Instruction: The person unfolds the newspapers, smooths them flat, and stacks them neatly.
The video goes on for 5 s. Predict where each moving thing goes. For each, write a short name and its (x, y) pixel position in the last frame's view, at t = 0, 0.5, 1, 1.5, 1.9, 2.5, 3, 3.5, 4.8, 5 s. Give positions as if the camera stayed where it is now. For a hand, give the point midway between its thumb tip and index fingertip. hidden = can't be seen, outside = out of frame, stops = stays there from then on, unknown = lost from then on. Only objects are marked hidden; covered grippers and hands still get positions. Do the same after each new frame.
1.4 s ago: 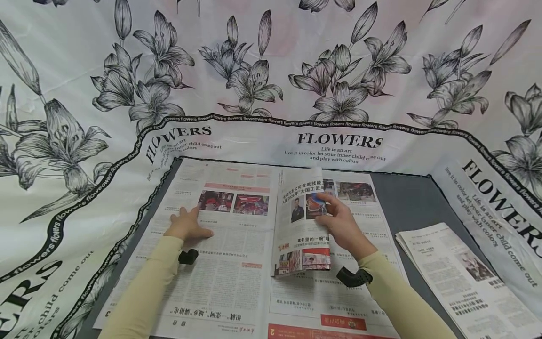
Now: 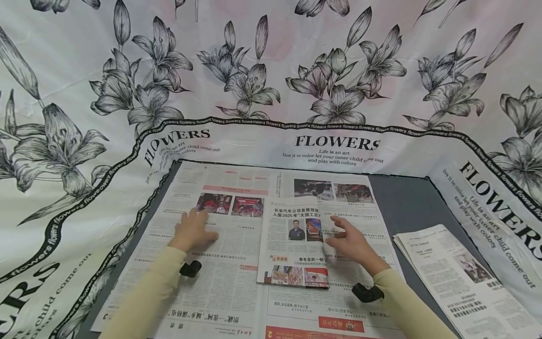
newspaper with colorful photos: (292, 242) (292, 240) (293, 240) (293, 240) (293, 240) (293, 240) (293, 239) (294, 236) (311, 238) (312, 241)
left hand: (219, 221) (260, 245) (262, 252) (262, 253) (263, 252) (263, 251) (266, 249) (265, 249) (258, 250) (258, 250)
right hand: (331, 227) (301, 244) (269, 269) (267, 269) (267, 259) (266, 259) (266, 265) (279, 247) (374, 250) (375, 255)

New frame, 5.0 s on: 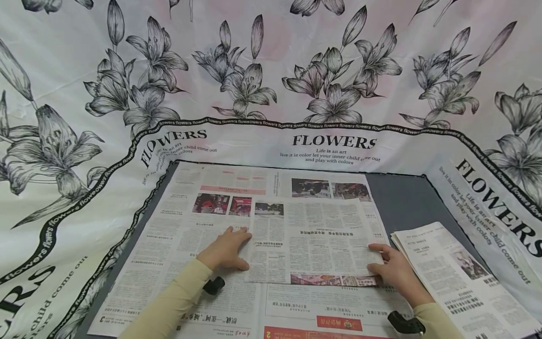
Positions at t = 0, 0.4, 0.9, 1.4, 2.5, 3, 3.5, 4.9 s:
newspaper with colorful photos: (310, 240) (309, 240) (308, 240) (304, 240) (290, 242) (291, 247) (287, 241) (288, 232)
left hand: (255, 250) (255, 250) (259, 245) (289, 261) (286, 244) (284, 238) (295, 230) (299, 227)
right hand: (373, 254) (374, 255) (376, 246) (361, 252) (360, 223) (342, 236) unknown

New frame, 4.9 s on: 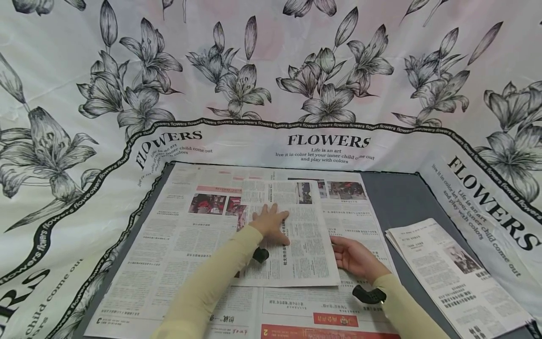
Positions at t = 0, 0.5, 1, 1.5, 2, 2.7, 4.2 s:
newspaper with colorful photos: (284, 231) (282, 229) (283, 229) (283, 229) (288, 231) (297, 234) (281, 229)
left hand: (295, 226) (339, 275) (340, 269) (331, 256) (326, 248) (257, 198) (184, 243)
right hand: (330, 237) (331, 238) (331, 238) (329, 238) (327, 243) (347, 242) (365, 243)

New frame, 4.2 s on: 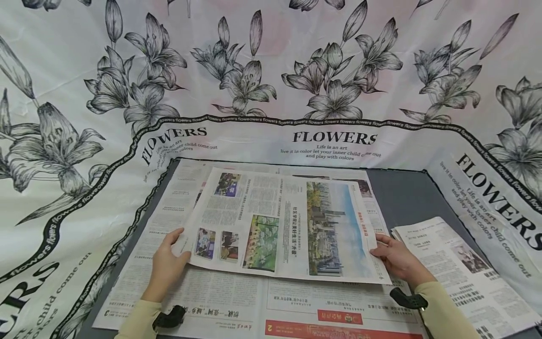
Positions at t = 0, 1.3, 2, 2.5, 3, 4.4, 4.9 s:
newspaper with colorful photos: (286, 226) (287, 224) (288, 221) (292, 222) (291, 228) (285, 246) (279, 248)
left hand: (190, 239) (191, 240) (215, 201) (256, 198) (258, 207) (248, 201) (243, 200)

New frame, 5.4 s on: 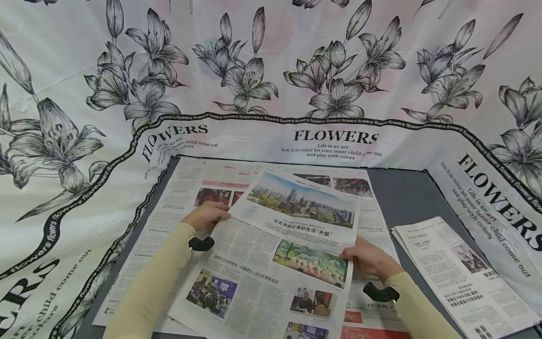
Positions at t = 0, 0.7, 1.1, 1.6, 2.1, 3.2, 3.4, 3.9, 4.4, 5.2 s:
newspaper with colorful photos: (275, 247) (283, 244) stops
left hand: (236, 211) (228, 219) stops
right hand: (338, 245) (342, 217) (343, 217) (345, 202) (267, 226) (221, 253) (224, 249) (229, 242) (224, 247) (225, 244)

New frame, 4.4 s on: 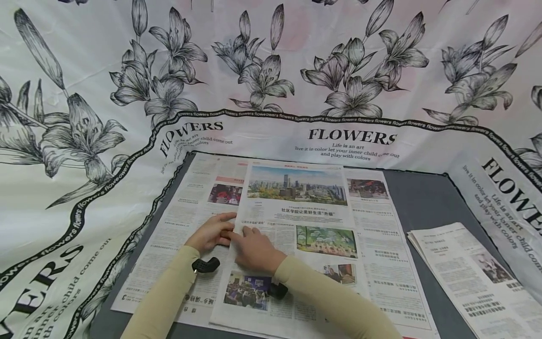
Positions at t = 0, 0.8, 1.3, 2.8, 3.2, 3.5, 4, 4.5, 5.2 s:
newspaper with colorful photos: (296, 241) (296, 241) (295, 242) (325, 242) (324, 238) (299, 236) (281, 238) stops
left hand: (240, 218) (242, 220) (242, 220) (236, 215) (210, 205) (185, 206) (168, 213) (164, 214) (163, 214)
right hand: (237, 243) (237, 241) (243, 238) (377, 171) (440, 179) (441, 213) unknown

